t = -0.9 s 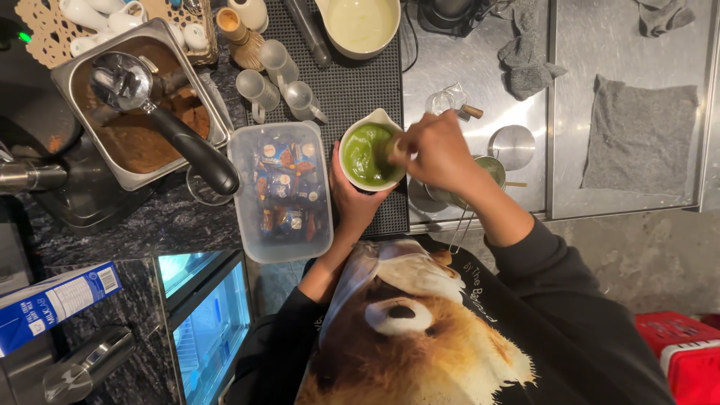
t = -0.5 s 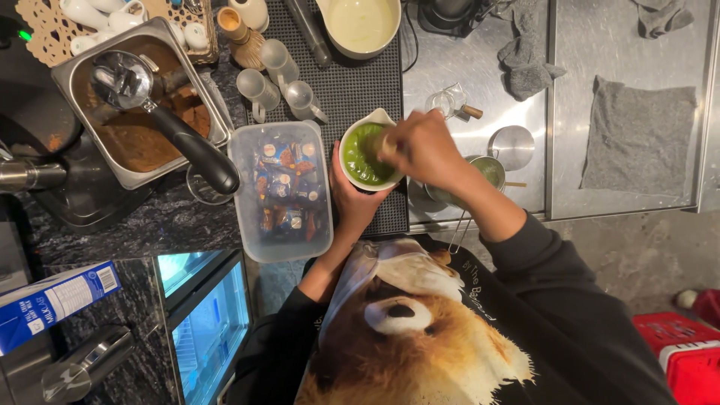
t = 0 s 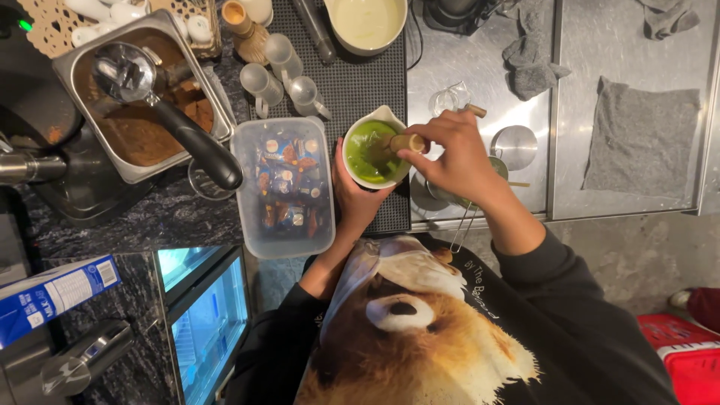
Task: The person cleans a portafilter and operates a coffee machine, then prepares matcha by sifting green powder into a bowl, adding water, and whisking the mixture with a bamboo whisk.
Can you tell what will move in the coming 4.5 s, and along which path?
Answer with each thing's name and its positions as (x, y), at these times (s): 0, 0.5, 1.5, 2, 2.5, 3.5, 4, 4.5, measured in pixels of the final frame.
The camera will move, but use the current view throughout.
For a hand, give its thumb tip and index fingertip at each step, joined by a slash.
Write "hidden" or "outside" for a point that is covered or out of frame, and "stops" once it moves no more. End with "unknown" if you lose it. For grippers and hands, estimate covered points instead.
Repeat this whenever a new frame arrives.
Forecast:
bamboo matcha whisk: (399, 145) (402, 149) hidden hidden (373, 6) stops
left hand: (401, 178)/(336, 145) (401, 180)/(336, 144) (398, 176)/(339, 144) (399, 177)/(340, 144) (401, 181)/(340, 147) (380, 189)/(340, 152) unknown
right hand: (398, 154)/(404, 135) (417, 153)/(420, 138) unknown

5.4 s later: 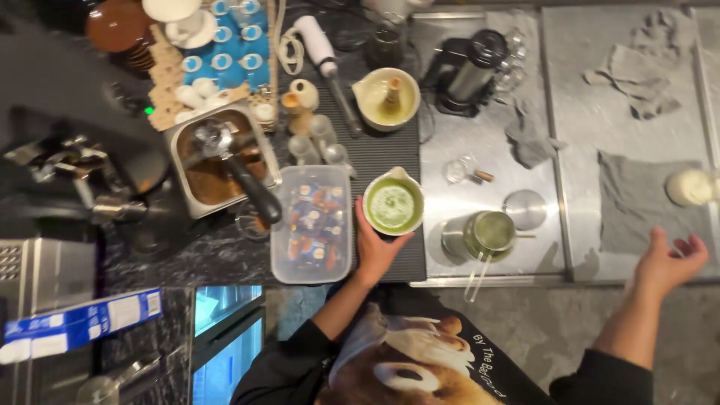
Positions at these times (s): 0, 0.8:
left hand: (411, 233)/(357, 200) (422, 220)/(365, 201)
right hand: (660, 227)/(694, 236) (686, 194)/outside

